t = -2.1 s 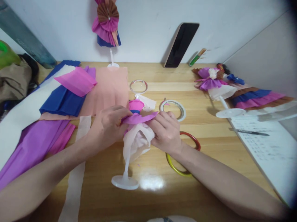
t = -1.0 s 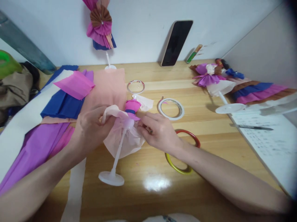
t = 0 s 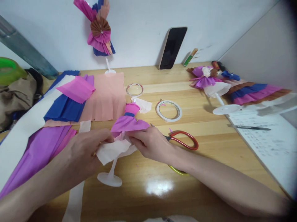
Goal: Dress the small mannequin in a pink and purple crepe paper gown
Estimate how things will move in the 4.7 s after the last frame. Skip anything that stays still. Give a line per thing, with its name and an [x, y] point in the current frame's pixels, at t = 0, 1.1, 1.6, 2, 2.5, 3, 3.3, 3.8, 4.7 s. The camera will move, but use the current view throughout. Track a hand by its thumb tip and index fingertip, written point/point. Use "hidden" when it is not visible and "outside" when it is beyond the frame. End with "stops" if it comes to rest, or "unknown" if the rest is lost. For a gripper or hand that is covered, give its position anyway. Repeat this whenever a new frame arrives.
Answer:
small mannequin in pink bodice and purple skirt: [126, 126] [130, 124] [129, 124] [127, 133] stops
pale pleated crepe paper skirt piece: [116, 148] [111, 146] [115, 155] [120, 164] [126, 176] [125, 195] [115, 180] [134, 196] [120, 136]
right hand: [134, 137]/[127, 138] [132, 139]/[125, 142] [130, 141]/[124, 143] [123, 163]/[114, 157] [128, 170]/[122, 160] [136, 165]/[125, 159] [136, 156]/[126, 154] [141, 162]/[133, 163] [139, 123]/[146, 122]

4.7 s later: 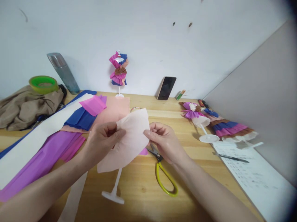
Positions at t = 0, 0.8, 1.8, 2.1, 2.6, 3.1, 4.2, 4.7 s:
pale pleated crepe paper skirt piece: [129, 141] [128, 152] [129, 142] [129, 139] [130, 137] [128, 134] [127, 136] [128, 154]
left hand: [128, 130]/[123, 138] [129, 137]/[118, 144] [118, 124]/[121, 142] [116, 128]/[122, 140] [125, 140]/[127, 140] [121, 134]/[116, 139] [121, 123]/[116, 133] [122, 145]/[121, 147]
right hand: [142, 132]/[146, 135] [144, 136]/[140, 140] [140, 138]/[144, 143] [141, 135]/[146, 140] [145, 131]/[146, 140] [139, 144]/[141, 151] [142, 139]/[141, 146] [159, 135]/[159, 139]

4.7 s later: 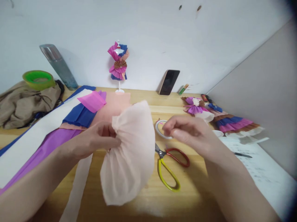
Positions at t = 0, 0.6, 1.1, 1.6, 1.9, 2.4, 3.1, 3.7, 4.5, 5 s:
small mannequin in pink bodice and purple skirt: [131, 142] [131, 142] [131, 142] [131, 142] [131, 142] [131, 142] [131, 142] [131, 142] [131, 142] [133, 134]
pale pleated crepe paper skirt piece: [130, 153] [116, 202] [127, 206] [129, 199] [122, 190] [121, 178] [129, 169] [128, 153] [130, 152] [131, 148]
left hand: [123, 144]/[122, 145] [129, 183]/[120, 178] [132, 178]/[127, 177] [134, 169]/[130, 172] [127, 156]/[125, 167] [125, 158]/[123, 161] [117, 189]/[124, 169] [106, 162]/[115, 159] [118, 156]/[115, 157] [111, 147]/[117, 146]
right hand: [163, 133]/[163, 137] [141, 176]/[150, 180] [137, 185]/[137, 183] [138, 178]/[140, 176] [139, 171]/[139, 172] [138, 161]/[134, 164] [135, 156]/[134, 161] [134, 147]/[134, 151] [136, 145]/[137, 142] [137, 141]/[137, 140]

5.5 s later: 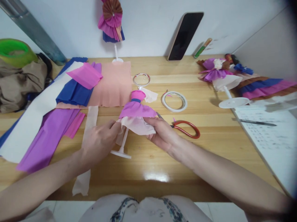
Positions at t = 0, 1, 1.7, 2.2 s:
pale pleated crepe paper skirt piece: [135, 126] [136, 123] [137, 119] [139, 115]
left hand: [113, 130]/[118, 132] [121, 119]/[123, 119] [128, 113]/[130, 110] [128, 110]/[128, 111]
right hand: [141, 118]/[142, 115] [141, 115]/[142, 113] [143, 117]/[144, 109] [154, 113]/[148, 110]

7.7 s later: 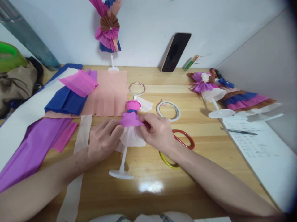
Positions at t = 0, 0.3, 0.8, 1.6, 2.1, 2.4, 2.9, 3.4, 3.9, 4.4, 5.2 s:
small mannequin in pink bodice and purple skirt: [130, 121] [130, 121] [131, 118] [133, 120] [135, 121] [134, 120] [135, 120] [136, 120] [138, 121] stops
pale pleated crepe paper skirt piece: [132, 136] [132, 136] [136, 132] [133, 135] [126, 133] [126, 133] [122, 130] [120, 132] [125, 132] [127, 134] [132, 134]
left hand: [120, 131]/[120, 135] [118, 131]/[119, 137] [120, 127]/[124, 127] [152, 148]/[142, 148] [134, 132]/[133, 135] [142, 132]/[137, 132] [137, 136]/[133, 136] [141, 138]/[139, 138] [147, 141]/[142, 143] [151, 146]/[147, 149] [155, 146]/[148, 146]
right hand: [144, 123]/[141, 126] [144, 124]/[143, 127] [139, 115]/[142, 119] [136, 118]/[137, 119] [141, 125]/[145, 127] [142, 123]/[146, 126] [144, 121]/[147, 123] [145, 124]/[147, 126] [162, 127]/[154, 131] [162, 128]/[158, 136] [159, 118]/[148, 120]

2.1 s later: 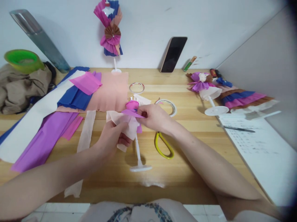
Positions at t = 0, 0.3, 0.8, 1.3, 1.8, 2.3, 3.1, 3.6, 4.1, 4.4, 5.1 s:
pale pleated crepe paper skirt piece: [124, 123] [124, 124] [121, 122] [119, 123] [123, 123] [125, 125] [129, 125] [128, 124] [127, 123] [130, 127] [134, 124]
left hand: [131, 122]/[130, 126] [138, 123]/[134, 123] [134, 128]/[131, 127] [138, 129]/[135, 129] [143, 132]/[138, 133] [146, 136]/[142, 138] [149, 135]/[143, 135] unknown
right hand: [138, 118]/[142, 119] [139, 116]/[143, 119] [141, 114]/[144, 117] [142, 117]/[143, 119] [156, 119]/[149, 123] [157, 121]/[153, 127] [152, 110]/[144, 112] [144, 129]/[139, 109] [151, 124]/[143, 111] [151, 122]/[142, 109] [150, 119]/[140, 112]

